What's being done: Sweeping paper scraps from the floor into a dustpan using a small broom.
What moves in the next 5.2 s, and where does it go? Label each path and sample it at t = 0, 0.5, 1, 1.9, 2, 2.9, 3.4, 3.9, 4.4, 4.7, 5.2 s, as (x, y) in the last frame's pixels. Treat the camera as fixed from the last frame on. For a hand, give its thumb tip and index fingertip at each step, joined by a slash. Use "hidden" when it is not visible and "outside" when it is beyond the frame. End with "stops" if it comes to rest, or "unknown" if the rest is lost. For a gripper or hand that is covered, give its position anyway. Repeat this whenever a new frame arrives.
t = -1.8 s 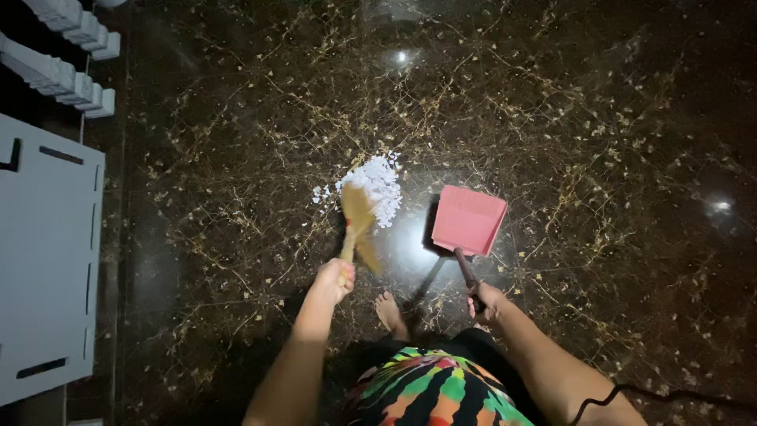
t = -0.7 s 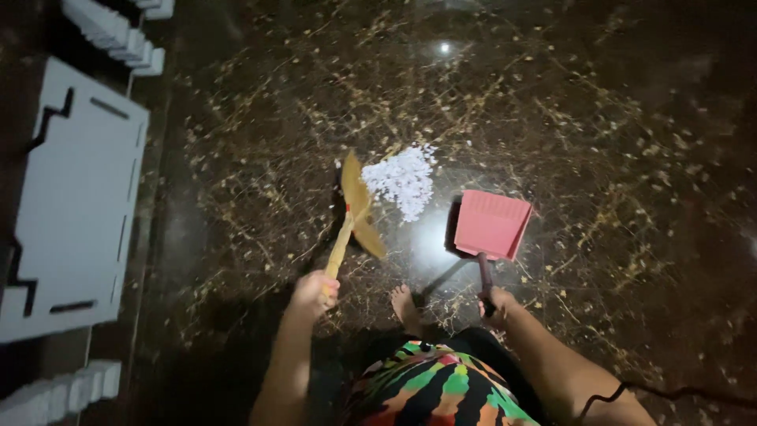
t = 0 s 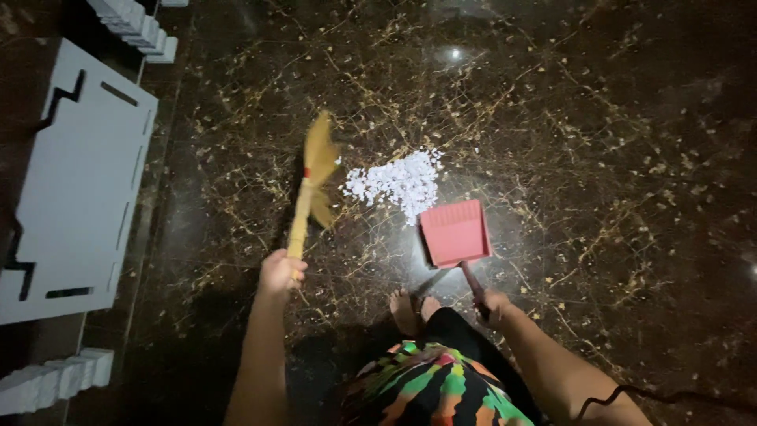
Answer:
small yellow straw broom: (310, 183) (242, 219) (262, 186) (330, 210) (328, 214) (322, 232) (289, 219) (260, 244) (336, 255) (365, 277) (324, 257)
pink dustpan with black handle: (455, 235) (440, 242) (411, 244) (387, 267) (390, 269) (409, 298) (411, 289) (409, 274) stops
left hand: (303, 265)/(300, 255) (255, 237)/(256, 237) (278, 202)/(275, 202) (304, 266)/(304, 261) (292, 264)/(292, 256) (274, 294)/(277, 270) (222, 304)/(232, 274) (258, 288)/(256, 287) (323, 306)/(320, 301) (324, 325)/(321, 327) (262, 309)/(266, 305)
right hand: (474, 297)/(477, 300) (476, 299)/(478, 301) (447, 302)/(447, 307) (418, 305)/(415, 310) (418, 306)/(412, 308) (440, 318)/(438, 315) (447, 299)/(448, 304) (443, 273)/(441, 275) (437, 264)/(431, 270) (437, 271)/(430, 278) (441, 289)/(437, 296)

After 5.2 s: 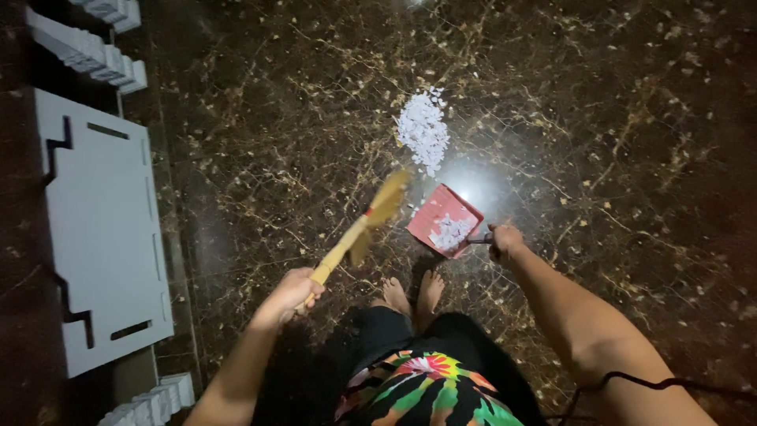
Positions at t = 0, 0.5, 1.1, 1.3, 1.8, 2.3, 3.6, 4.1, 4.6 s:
small yellow straw broom: (364, 221) (397, 236) (360, 217) (357, 204) (345, 190) (322, 206) (411, 179) (394, 217) (431, 183)
pink dustpan with black handle: (446, 221) (452, 228) (452, 233) (454, 232) (450, 200) (445, 122) (515, 198) (531, 196) (542, 194)
left hand: (321, 289)/(324, 284) (364, 293)/(362, 298) (314, 310)/(315, 279) (313, 305)/(308, 272) (310, 302)/(299, 272) (307, 296)/(302, 282) (379, 274)/(376, 258) (354, 265)/(359, 248) (394, 266)/(398, 236)
right hand: (487, 223)/(485, 231) (486, 227)/(482, 227) (499, 252)/(493, 258) (501, 263)/(494, 267) (494, 321)/(498, 320) (471, 307)/(465, 293) (490, 309)/(494, 313) (488, 301)/(492, 306) (490, 299)/(493, 303)

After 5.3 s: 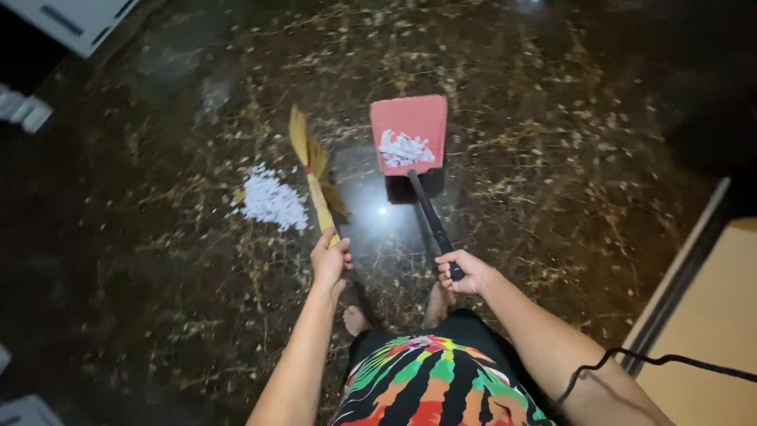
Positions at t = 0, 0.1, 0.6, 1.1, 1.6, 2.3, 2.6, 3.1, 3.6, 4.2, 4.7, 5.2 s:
small yellow straw broom: (313, 179) (333, 176) (428, 150) (490, 108) (531, 73) (600, 63) (681, 48) outside outside (754, 62) (750, 68) (735, 75)
pink dustpan with black handle: (409, 137) (428, 127) (518, 105) (595, 62) (649, 15) (748, 0) outside outside outside outside outside outside
left hand: (348, 241)/(334, 228) (363, 236)/(350, 223) (440, 216)/(429, 197) (495, 175)/(482, 157) (534, 143)/(521, 125) (612, 134)/(592, 117) (689, 122)/(669, 103) outside outside/(753, 105) (743, 132)/(719, 115) (739, 138)/(719, 120) (727, 146)/(707, 129)
right hand: (437, 259)/(447, 262) (456, 257)/(465, 259) (517, 245)/(526, 250) (564, 202)/(571, 207) (610, 158)/(609, 155) (689, 137)/(688, 138) outside outside outside outside outside outside

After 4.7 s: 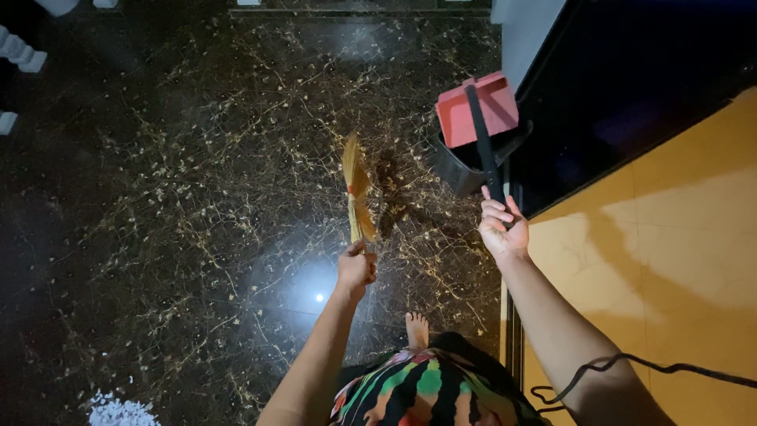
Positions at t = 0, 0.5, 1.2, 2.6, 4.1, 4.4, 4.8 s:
small yellow straw broom: (355, 195) (351, 202) (333, 216) (130, 376) outside outside outside
pink dustpan with black handle: (477, 111) (469, 110) (437, 106) (227, 270) (140, 347) (146, 363) (129, 375)
left hand: (376, 258)/(366, 239) (374, 265)/(365, 247) (353, 272)/(352, 258) (202, 402)/(195, 402) outside outside outside
right hand: (509, 196)/(485, 186) (503, 193)/(477, 186) (442, 216)/(436, 222) (279, 321)/(283, 322) (211, 333)/(211, 332) (211, 344)/(210, 344) (187, 366)/(185, 365)

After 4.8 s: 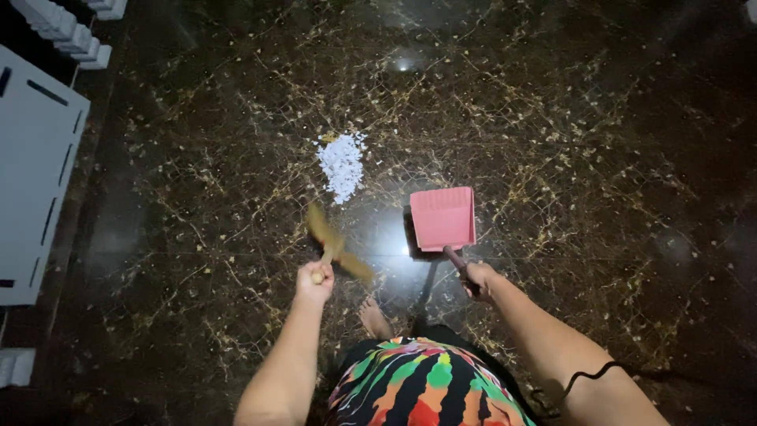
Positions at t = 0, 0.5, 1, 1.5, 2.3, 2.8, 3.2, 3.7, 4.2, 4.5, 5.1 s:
small yellow straw broom: (331, 248) (250, 201) (247, 196) (316, 198) (310, 161) (280, 140) (291, 161) (311, 156) (317, 141) (318, 163) (325, 161)
pink dustpan with black handle: (444, 220) (413, 204) (393, 202) (393, 190) (394, 195) (375, 199) (371, 206) (375, 211) (388, 216) (391, 217) (391, 221)
pile of white paper scraps: (342, 164) (342, 164) (342, 164) (342, 164) (341, 152) (331, 140) (332, 141) (334, 140) stops
left hand: (317, 260)/(317, 261) (231, 239)/(237, 238) (263, 222)/(266, 224) (291, 230)/(293, 230) (305, 219)/(305, 218) (245, 206)/(256, 193) (262, 214)/(269, 209) (292, 207)/(298, 206) (295, 205)/(301, 198) (300, 207)/(304, 207) (305, 212)/(305, 201)
right hand: (460, 274)/(463, 275) (430, 241)/(428, 240) (425, 217)/(428, 217) (430, 206)/(428, 205) (425, 210)/(425, 216) (381, 220)/(396, 231) (381, 228)/(393, 236) (401, 241)/(403, 244) (415, 246)/(412, 248) (419, 248)/(417, 255) (408, 242)/(413, 252)

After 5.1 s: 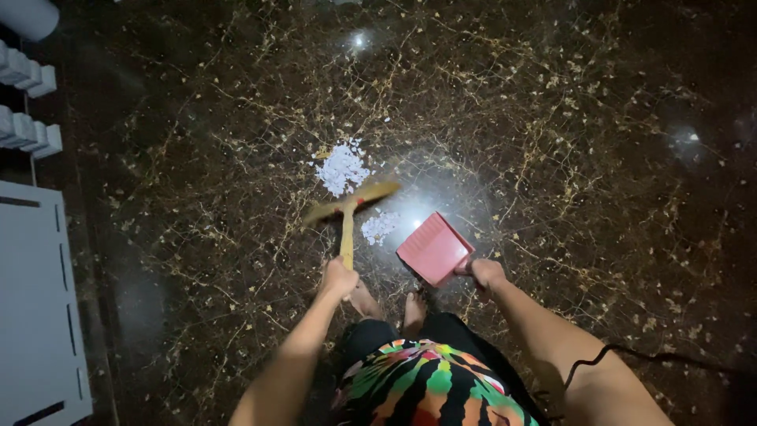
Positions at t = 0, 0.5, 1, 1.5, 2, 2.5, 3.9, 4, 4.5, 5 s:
small yellow straw broom: (349, 209) (321, 233) (354, 247) (391, 262) (350, 233) (366, 243) (368, 252) (358, 243) (371, 272) (399, 260)
pink dustpan with black handle: (435, 250) (431, 253) (427, 252) (428, 251) (431, 256) (440, 262) (439, 265) (435, 261) (457, 130) (493, 147)
left hand: (349, 271)/(343, 257) (332, 321)/(327, 305) (364, 293)/(365, 296) (342, 311)/(347, 315) (320, 315)/(323, 297) (376, 298)/(373, 293) (316, 342)/(319, 320) (319, 339)/(317, 315) (335, 348)/(334, 328) (398, 307)/(398, 303)
right hand: (461, 267)/(470, 277) (456, 260)/(451, 261) (444, 241)/(447, 248) (450, 244)/(451, 247) (476, 267)/(475, 270) (464, 260)/(464, 274) (483, 309)/(481, 315) (483, 315)/(483, 320) (489, 310)/(480, 298) (496, 315)/(492, 305)

